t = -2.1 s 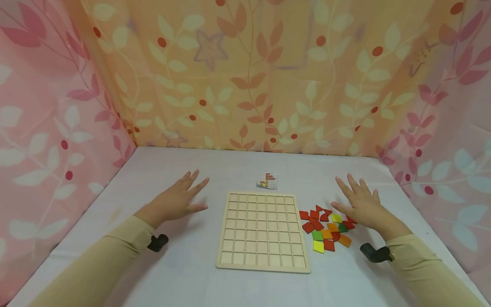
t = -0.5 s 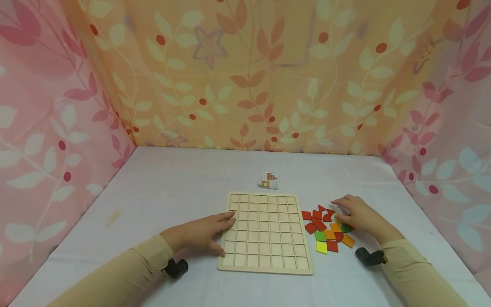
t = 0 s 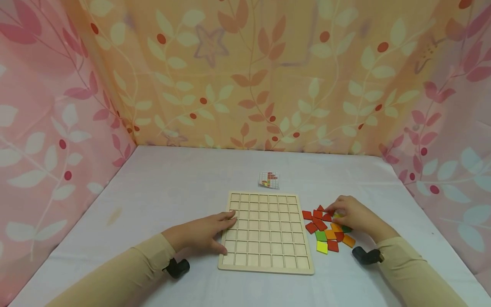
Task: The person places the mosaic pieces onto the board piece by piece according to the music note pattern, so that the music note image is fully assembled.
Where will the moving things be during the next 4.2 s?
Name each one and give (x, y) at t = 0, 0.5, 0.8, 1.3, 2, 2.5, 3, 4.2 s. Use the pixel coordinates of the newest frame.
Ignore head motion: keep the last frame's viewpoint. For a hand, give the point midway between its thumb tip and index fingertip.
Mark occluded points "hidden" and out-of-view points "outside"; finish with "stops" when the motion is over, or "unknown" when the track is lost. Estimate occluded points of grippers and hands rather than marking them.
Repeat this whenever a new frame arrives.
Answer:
red square tile: (318, 214) (318, 214) (316, 214) (316, 214) (321, 208) (287, 196) (266, 195) (263, 198)
right hand: (328, 219) (318, 218) (316, 217) (315, 218) (318, 210) (287, 196) (267, 193) (267, 196)

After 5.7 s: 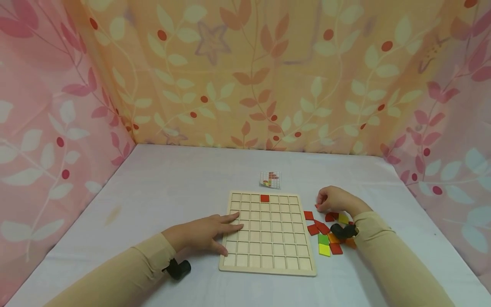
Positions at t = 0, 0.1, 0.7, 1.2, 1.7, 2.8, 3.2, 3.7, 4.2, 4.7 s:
red triangle tile: (318, 206) (318, 206) (314, 203) (293, 198) (275, 197) stops
right hand: (318, 210) (318, 209) (315, 204) (294, 198) (276, 197) (273, 200) (277, 199) (298, 202) (306, 216) (308, 217)

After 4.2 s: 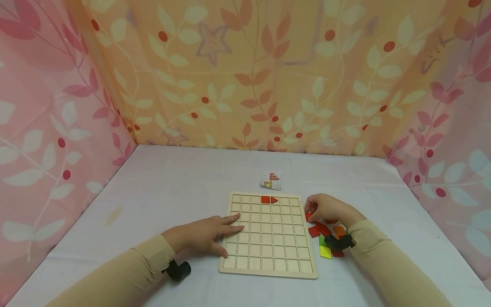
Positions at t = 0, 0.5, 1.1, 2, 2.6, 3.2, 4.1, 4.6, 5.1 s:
red square tile: (309, 217) (310, 216) (311, 213) (272, 204) (266, 208) stops
right hand: (307, 218) (309, 219) (312, 212) (273, 202) (267, 206) (267, 207) (292, 208) (313, 225) (315, 233)

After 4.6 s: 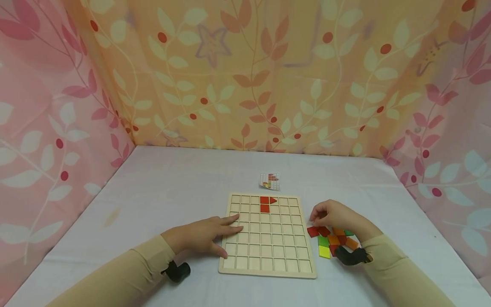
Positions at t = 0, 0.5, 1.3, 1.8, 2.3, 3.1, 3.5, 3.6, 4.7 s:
red square tile: (312, 231) (313, 231) (315, 232) (305, 219) (284, 207) (275, 209) stops
right hand: (312, 225) (314, 233) (315, 232) (306, 218) (285, 206) (277, 207) (277, 208) (277, 208) (313, 219)

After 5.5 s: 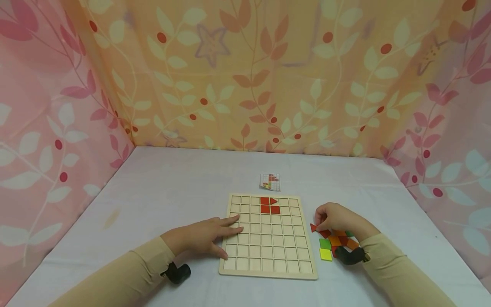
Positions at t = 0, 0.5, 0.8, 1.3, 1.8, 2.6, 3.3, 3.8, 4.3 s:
red triangle tile: (314, 228) (311, 226) (310, 225) (311, 225) (311, 220) (295, 206) (284, 209) stops
right hand: (317, 230) (313, 229) (308, 227) (309, 228) (312, 223) (296, 208) (285, 209) stops

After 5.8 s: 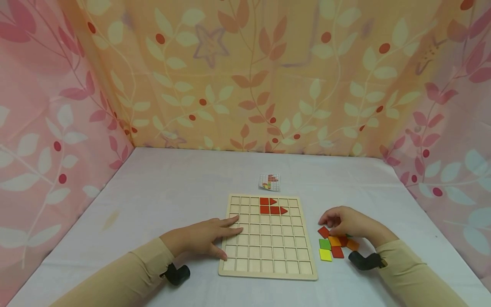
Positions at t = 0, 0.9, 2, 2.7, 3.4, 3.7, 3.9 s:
red square tile: (324, 232) (321, 226) (270, 215) (265, 219) stops
right hand: (324, 232) (323, 226) (271, 213) (266, 217) (267, 218) (277, 215) (289, 212)

